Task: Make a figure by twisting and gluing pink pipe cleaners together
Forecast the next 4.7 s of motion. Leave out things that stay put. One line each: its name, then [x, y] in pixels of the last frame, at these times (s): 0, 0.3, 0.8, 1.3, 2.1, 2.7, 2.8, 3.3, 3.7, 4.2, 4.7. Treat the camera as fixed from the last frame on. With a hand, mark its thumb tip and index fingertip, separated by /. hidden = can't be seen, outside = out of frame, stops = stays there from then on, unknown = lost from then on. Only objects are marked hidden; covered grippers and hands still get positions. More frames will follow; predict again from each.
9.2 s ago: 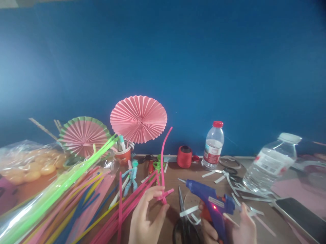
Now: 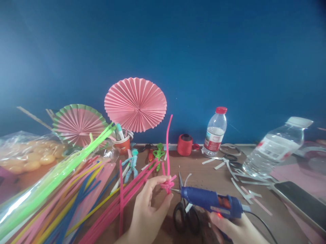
blue hot glue gun: [211, 203] [211, 203] [211, 203] [212, 203] [211, 203] [210, 203] [211, 203] [210, 204] [211, 208] [207, 180] [210, 176]
left hand: [167, 194]/[165, 182] [167, 194]/[165, 182] [167, 193]/[164, 181] [166, 193]/[163, 181] [166, 193]/[164, 181] [166, 194]/[164, 181] [166, 194]/[163, 181] [167, 194]/[165, 182] [163, 187]/[158, 177] [162, 188]/[157, 178] [163, 189]/[158, 179]
right hand: [209, 210]/[207, 222] [209, 209]/[208, 222] [211, 208]/[205, 217] [211, 209]/[201, 198] [212, 209]/[201, 196] [209, 210]/[202, 201] [209, 210]/[202, 201] [208, 210]/[202, 195] [204, 212]/[202, 207] [214, 192]/[215, 178] [223, 188]/[218, 177]

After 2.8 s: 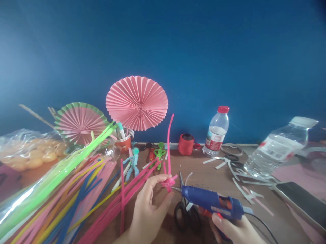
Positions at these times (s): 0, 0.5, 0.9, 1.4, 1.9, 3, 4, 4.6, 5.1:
blue hot glue gun: [212, 203] [211, 203] [213, 207] [208, 179] [210, 175] [223, 183] stops
left hand: [167, 192]/[164, 179] [168, 193]/[166, 181] [164, 185]/[159, 176] [163, 186]/[159, 176] [164, 188]/[159, 178] stops
right hand: [210, 210]/[203, 200] [209, 209]/[203, 194] [205, 211]/[203, 206] [215, 192]/[217, 178] [224, 188]/[219, 176] [193, 212]/[177, 189] [193, 200]/[187, 209] [201, 185]/[199, 176] [205, 190]/[186, 183]

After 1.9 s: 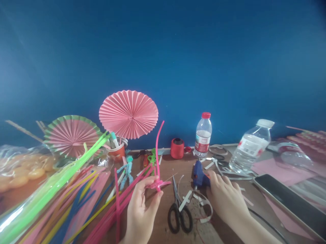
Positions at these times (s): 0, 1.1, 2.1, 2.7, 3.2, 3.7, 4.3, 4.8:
blue hot glue gun: [199, 176] [206, 180] stops
right hand: [212, 186]/[208, 176] [183, 210]/[168, 191] [181, 198]/[177, 206] [188, 184]/[186, 177] [189, 187]/[174, 184] [177, 206]/[168, 205] [178, 198]/[176, 200] [178, 207]/[176, 217]

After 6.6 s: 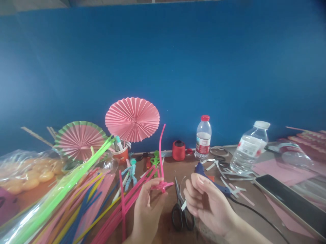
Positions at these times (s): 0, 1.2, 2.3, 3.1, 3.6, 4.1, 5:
right hand: [194, 179]/[200, 193] [183, 197]/[171, 195] [188, 198]/[174, 205] [255, 146]/[258, 171] [210, 202]/[187, 193] [192, 206]/[175, 214] [183, 213]/[172, 215]

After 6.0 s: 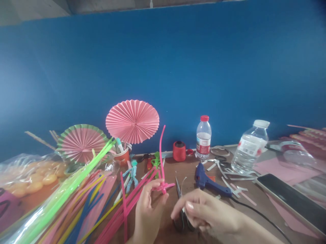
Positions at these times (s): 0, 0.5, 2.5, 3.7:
right hand: [183, 200]/[172, 211] [180, 201]/[173, 191] [207, 194]/[202, 188] [172, 186]/[171, 192]

